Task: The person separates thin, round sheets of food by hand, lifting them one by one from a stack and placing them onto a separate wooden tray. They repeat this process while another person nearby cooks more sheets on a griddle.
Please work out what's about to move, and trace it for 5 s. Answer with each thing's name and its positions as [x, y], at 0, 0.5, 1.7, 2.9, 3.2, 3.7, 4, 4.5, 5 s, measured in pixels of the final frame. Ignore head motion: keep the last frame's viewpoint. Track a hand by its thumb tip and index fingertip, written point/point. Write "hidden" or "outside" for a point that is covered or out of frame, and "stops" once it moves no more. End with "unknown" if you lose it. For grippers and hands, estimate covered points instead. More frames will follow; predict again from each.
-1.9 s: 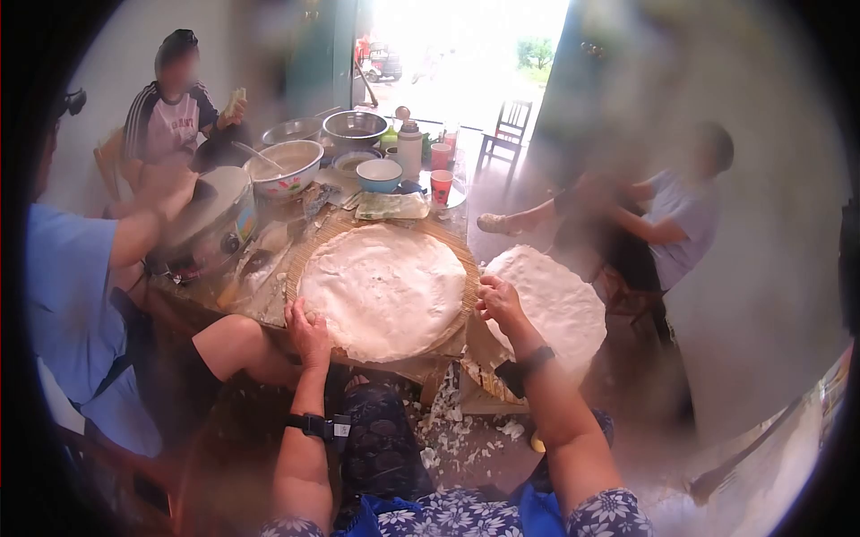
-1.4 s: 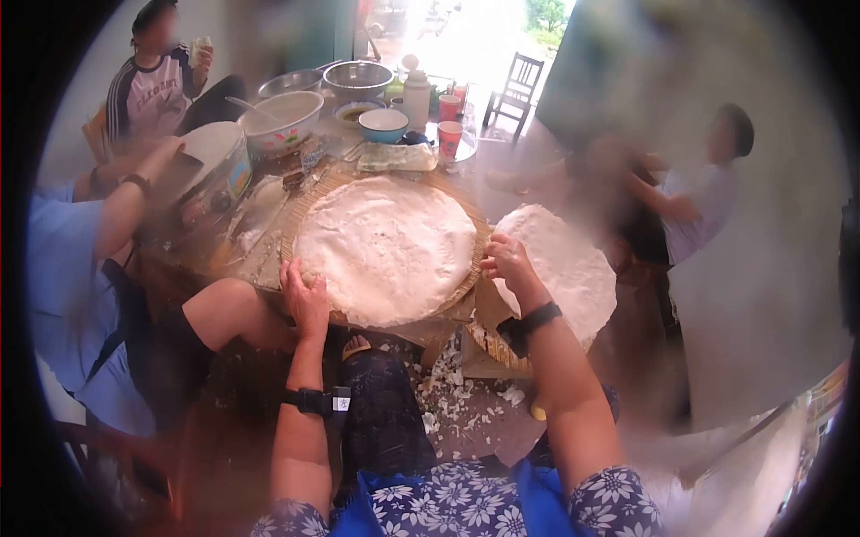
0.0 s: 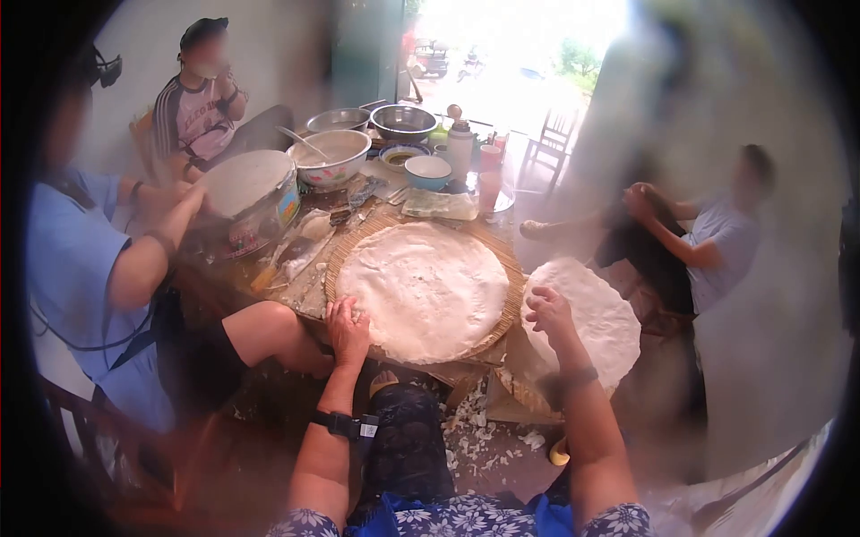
thin round white food sheet: [586, 320] [586, 320] [586, 320] [586, 320] [587, 321] [590, 320] [595, 321] [596, 320] [565, 298]
left hand: [365, 315]/[355, 300] [430, 314]/[425, 293] [544, 348]/[537, 332] [532, 344]/[526, 332] [534, 342]/[530, 331] [545, 328]/[541, 321] [553, 331]/[549, 326] [558, 332]/[555, 324] [515, 316]/[514, 298]
right hand: [531, 299]/[532, 290] [629, 353]/[628, 346] [650, 333]/[647, 329] [642, 352]/[641, 350] [641, 355]/[640, 353] [641, 358]/[639, 357] [649, 348]/[646, 350] [646, 346]/[645, 342] [636, 320]/[635, 313]

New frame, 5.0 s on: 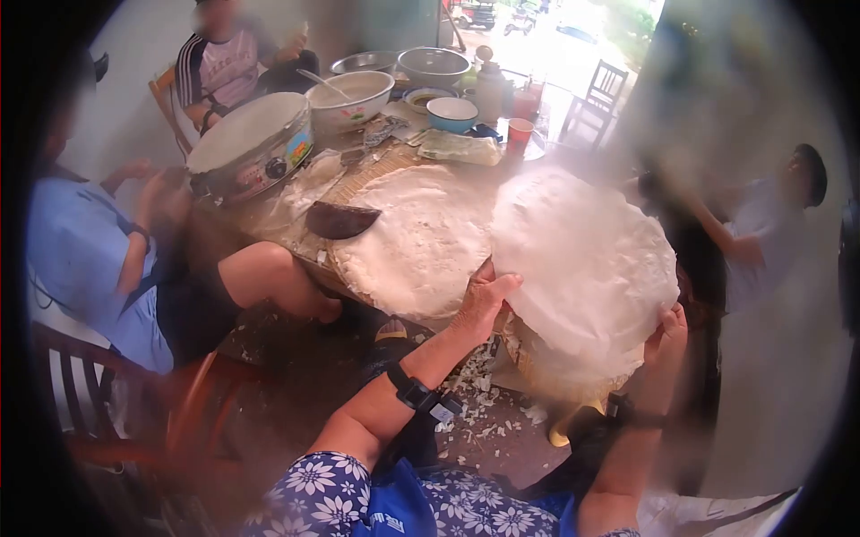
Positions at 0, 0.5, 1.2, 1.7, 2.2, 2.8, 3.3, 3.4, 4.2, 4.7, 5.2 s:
thin round white food sheet: [583, 266] [482, 258] [485, 258] [486, 258] [489, 262] [492, 265] [490, 264] stops
dark half-moon scraper: [340, 220] [340, 220] [335, 217] hidden hidden hidden hidden hidden [312, 190] stops
left hand: [519, 278]/[523, 258] [385, 266]/[388, 253] [364, 235]/[352, 212] [315, 176]/[312, 173] [356, 144]/[354, 143] [358, 175]/[357, 167] [336, 158]/[336, 157] [338, 164]/[337, 161] [334, 200]/[342, 206] [347, 275]/[342, 283] [394, 300]/[404, 303]
right hand: [662, 308]/[663, 299] [576, 290]/[572, 275] [572, 298]/[571, 292] [570, 296]/[574, 298] [579, 297]/[571, 285] [581, 294]/[580, 282] [579, 296]/[576, 283] [578, 293]/[578, 283] [577, 296]/[576, 285] [572, 295]/[568, 275] [576, 289]/[575, 269]

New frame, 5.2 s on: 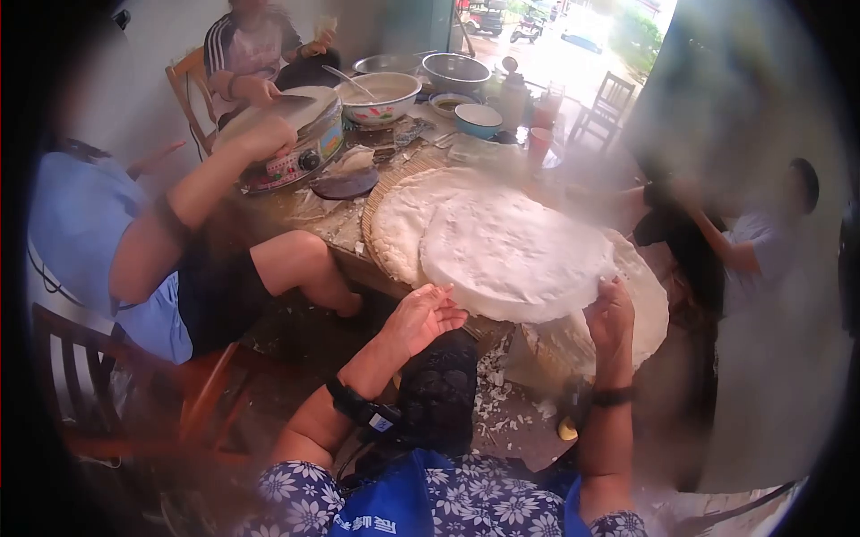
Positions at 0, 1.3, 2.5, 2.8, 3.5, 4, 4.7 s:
thin round white food sheet: [517, 255] [458, 234] [462, 233] [460, 232] [448, 235] stops
left hand: [443, 287]/[451, 291] [388, 235]/[385, 225] [381, 241]/[372, 225] [384, 241]/[375, 225] [591, 328]/[585, 332] [567, 319]/[558, 300] [571, 310]/[569, 295]
right hand: [602, 281]/[601, 263] [535, 278]/[535, 280] [525, 285]/[523, 287] [545, 295]/[542, 294] [679, 330]/[673, 336] [669, 344]/[666, 341] [667, 342]/[667, 339]

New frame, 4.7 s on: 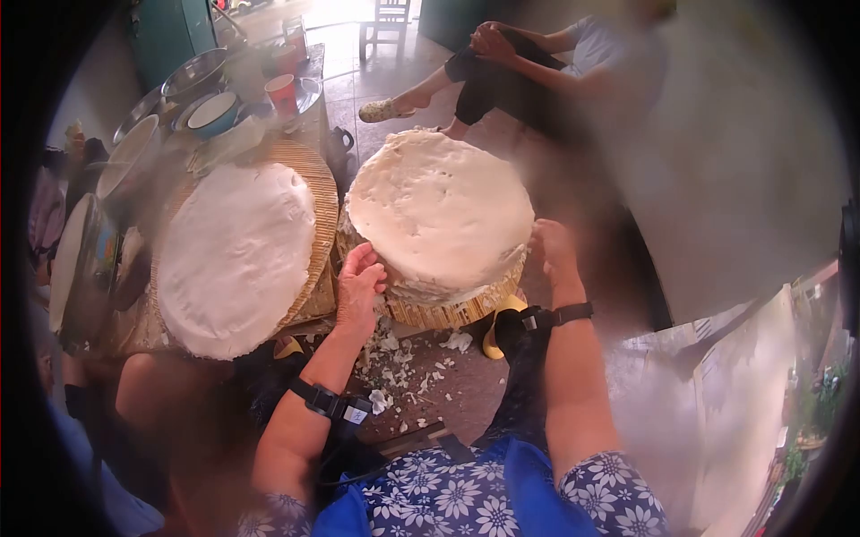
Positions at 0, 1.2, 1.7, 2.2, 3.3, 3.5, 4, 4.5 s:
thin round cream food sheet: [439, 208] [449, 186] [381, 180] [205, 249] [227, 261] stops
left hand: [379, 265]/[371, 246] [393, 239]/[382, 213] [317, 269]/[302, 238] [188, 355]/[192, 346] [220, 349]/[219, 348] [221, 349]/[220, 348] [219, 357]/[218, 361] [201, 353]/[194, 342]
right hand: [536, 225]/[536, 220] [533, 208]/[534, 198] [493, 204]/[489, 183] [278, 180]/[275, 169] [470, 227]/[462, 221] [475, 226]/[466, 218] [499, 227]/[491, 218] [504, 228]/[496, 221]

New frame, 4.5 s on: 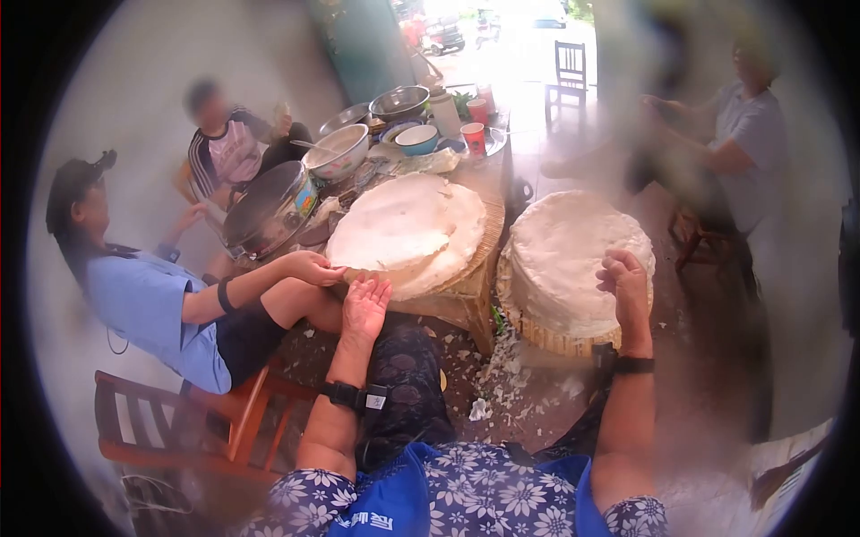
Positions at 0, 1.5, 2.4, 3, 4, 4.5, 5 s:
left hand: [367, 280]/[365, 274] [408, 276]/[413, 278] [408, 286]/[414, 285] [515, 286]/[518, 278] [521, 267]/[523, 260] [536, 256]/[534, 257] [542, 269]/[540, 263]
right hand: [610, 259]/[607, 254] [599, 260]/[595, 256] [647, 257]/[644, 251] [652, 285]/[647, 282] [638, 285]/[640, 283] [639, 285]/[638, 288] [645, 268]/[645, 271]

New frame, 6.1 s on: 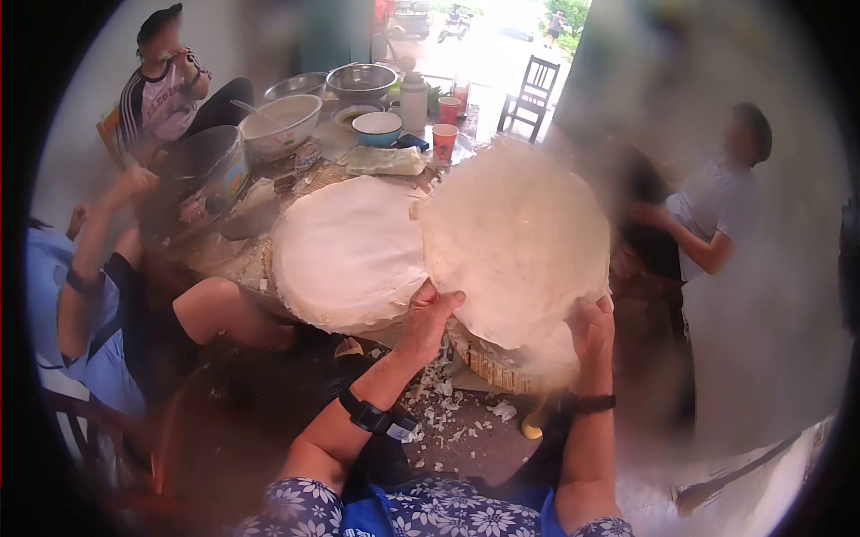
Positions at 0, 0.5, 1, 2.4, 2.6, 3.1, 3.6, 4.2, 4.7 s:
thin round cream food sheet: [515, 242] [366, 240] [364, 250] [375, 253] stops
left hand: [460, 295]/[464, 276] [297, 288]/[295, 292] [300, 297]/[296, 299] [446, 311]/[446, 297] [510, 340]/[512, 329] [489, 332]/[481, 315] [484, 328]/[476, 307] [487, 322]/[478, 304] [490, 320]/[478, 304]
right hand: [585, 302]/[587, 284] [449, 235]/[446, 219] [510, 301]/[506, 292] [583, 327]/[578, 322] [580, 329]/[575, 323] [583, 323]/[580, 319] [562, 328]/[558, 322] [580, 307]/[576, 301] [613, 326]/[611, 323]

